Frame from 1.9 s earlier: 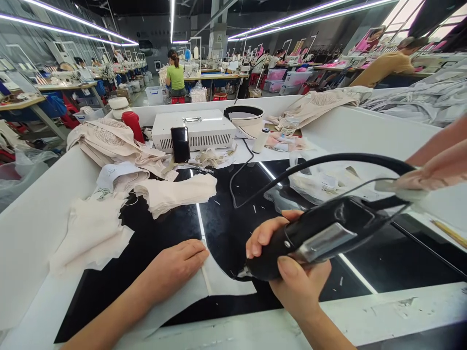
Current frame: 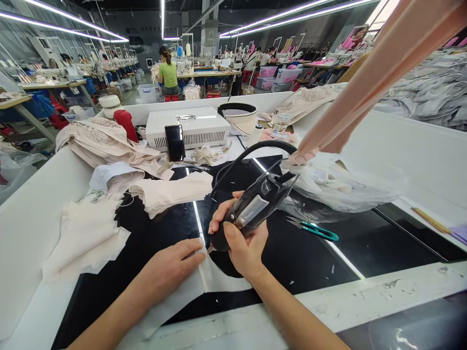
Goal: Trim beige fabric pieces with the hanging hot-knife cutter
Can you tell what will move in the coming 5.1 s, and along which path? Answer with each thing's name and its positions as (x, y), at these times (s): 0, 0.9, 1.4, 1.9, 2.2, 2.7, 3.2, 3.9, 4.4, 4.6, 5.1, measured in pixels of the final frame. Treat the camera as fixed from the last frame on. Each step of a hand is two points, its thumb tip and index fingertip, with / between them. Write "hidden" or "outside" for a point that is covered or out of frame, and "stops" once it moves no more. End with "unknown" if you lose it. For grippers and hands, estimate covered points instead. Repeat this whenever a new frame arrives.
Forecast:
black hot-knife cutter: (250, 209) (258, 219) (271, 229) (329, 251) (339, 264) (303, 246) (286, 238) (286, 225) (345, 194) stops
beige fabric piece: (191, 287) (189, 289) (189, 288) (190, 280) (180, 274) (180, 274) (179, 274) (180, 271) (203, 257) (193, 210) (176, 190)
left hand: (196, 262)/(205, 256) (202, 273)/(212, 270) (198, 272)/(211, 272) (212, 280)/(220, 274) (215, 289)/(222, 286) (213, 290)/(224, 284) (212, 288)/(222, 283) (214, 276)/(221, 278) (204, 216)/(206, 221) (178, 179)/(183, 173) (152, 181)/(156, 174)
right hand: (224, 221)/(235, 199) (228, 230)/(238, 210) (238, 240)/(246, 213) (283, 264)/(288, 223) (286, 277)/(290, 234) (259, 261)/(264, 224) (248, 251)/(255, 218) (249, 236)/(257, 209) unknown

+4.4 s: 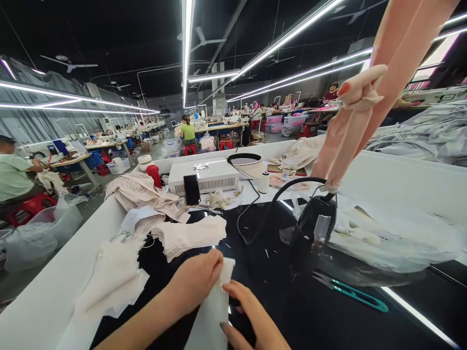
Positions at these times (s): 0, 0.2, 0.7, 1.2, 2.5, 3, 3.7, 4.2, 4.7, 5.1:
beige fabric piece: (215, 309) (204, 254) (190, 234) stops
beige fabric piece: (112, 275) (112, 275) (112, 275) (112, 275) hidden (227, 327) (208, 327) (205, 323) (204, 325) (224, 309)
left hand: (216, 264)/(219, 269) (192, 224)/(197, 218) (170, 224)/(174, 217) (136, 232)/(136, 237) unknown

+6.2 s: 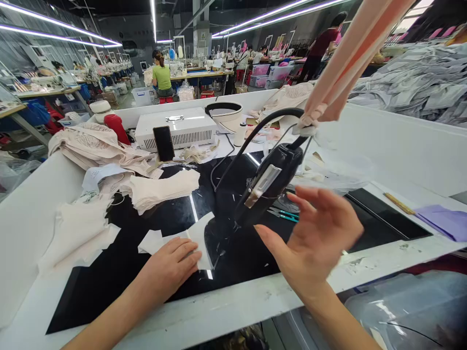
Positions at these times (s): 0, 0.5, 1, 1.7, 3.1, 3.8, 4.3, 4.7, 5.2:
black hot-knife cutter: (267, 185) (262, 185) (271, 228) (264, 228) (263, 226) (260, 227) (263, 240) (291, 204) (270, 195)
beige fabric piece: (182, 241) (185, 244) (183, 242) (183, 241) (183, 243) (183, 244) (185, 247) (186, 265) (181, 264)
left hand: (195, 264)/(202, 256) (213, 277)/(211, 268) (216, 266)/(215, 271) (208, 272)/(214, 266) (207, 275)/(213, 269) (208, 276)/(214, 268) (203, 281)/(211, 269) (202, 284)/(209, 276) (217, 256)/(221, 248)
right hand: (258, 220)/(327, 190) (230, 209)/(244, 191) (241, 256)/(247, 212) (234, 255)/(242, 214) (233, 249)/(242, 211) (231, 249)/(240, 212) (234, 268)/(241, 224) (255, 220)/(267, 194) (243, 205)/(256, 190)

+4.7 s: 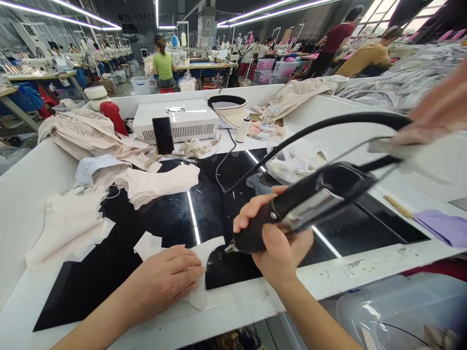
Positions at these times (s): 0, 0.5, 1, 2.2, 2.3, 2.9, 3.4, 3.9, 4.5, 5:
black hot-knife cutter: (303, 206) (277, 195) (272, 195) (281, 205) (280, 204) (260, 200) (270, 200) (274, 201) (276, 210) (275, 211)
left hand: (198, 283)/(206, 274) (215, 254)/(219, 246) (213, 255)/(218, 246) (202, 260)/(210, 254) (202, 260)/(211, 254) (203, 260)/(212, 255) (203, 260)/(211, 255) (202, 261)/(211, 256) (201, 261)/(211, 256) (196, 261)/(208, 249)
right hand: (261, 221)/(274, 193) (246, 204)/(260, 189) (241, 205)/(255, 188) (249, 218)/(263, 193) (249, 218)/(263, 193) (233, 214)/(245, 191) (239, 210)/(252, 189) (245, 212)/(257, 189) (246, 222)/(257, 197) (243, 222)/(257, 200)

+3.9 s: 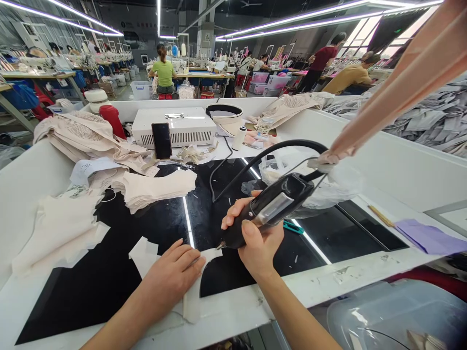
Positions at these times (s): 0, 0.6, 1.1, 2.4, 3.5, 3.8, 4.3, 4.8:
black hot-knife cutter: (268, 208) (270, 216) (269, 217) (284, 248) (252, 219) (240, 215) (245, 226) (236, 218)
left hand: (197, 267)/(206, 261) (196, 267)/(206, 262) (191, 266)/(203, 254) (187, 270)/(201, 263) (204, 296)/(204, 266) (203, 294)/(204, 268) (192, 300)/(198, 270) (190, 301)/(197, 272)
right hand: (241, 218)/(253, 196) (241, 228)/(252, 204) (239, 227)/(252, 207) (237, 254)/(255, 240) (223, 230)/(235, 206) (215, 226)/(226, 209) (212, 240)/(230, 213) (210, 230)/(223, 206)

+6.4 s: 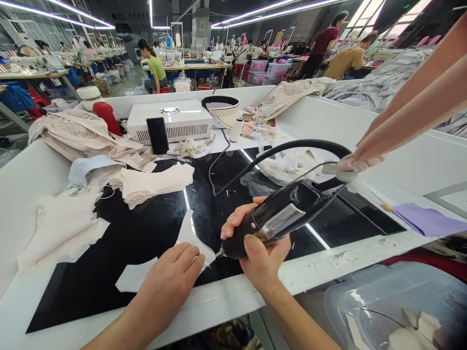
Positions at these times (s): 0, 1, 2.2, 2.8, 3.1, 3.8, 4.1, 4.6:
black hot-knife cutter: (274, 217) (272, 222) (244, 204) (252, 215) (253, 216) (247, 208) (242, 205) (236, 202)
beige fabric piece: (179, 253) (175, 253) (173, 254) (183, 273) (183, 274) (185, 271) stops
left hand: (192, 263)/(204, 258) (200, 267)/(212, 259) (194, 266)/(212, 258) (196, 262)/(202, 257) (188, 257)/(198, 249) (192, 267)/(201, 254) stops
right hand: (244, 231)/(255, 204) (241, 237)/(251, 206) (219, 217)/(230, 198) (221, 230)/(234, 205) (223, 230)/(236, 206) (218, 221)/(232, 197) (215, 216)/(228, 196) (211, 215)/(223, 198)

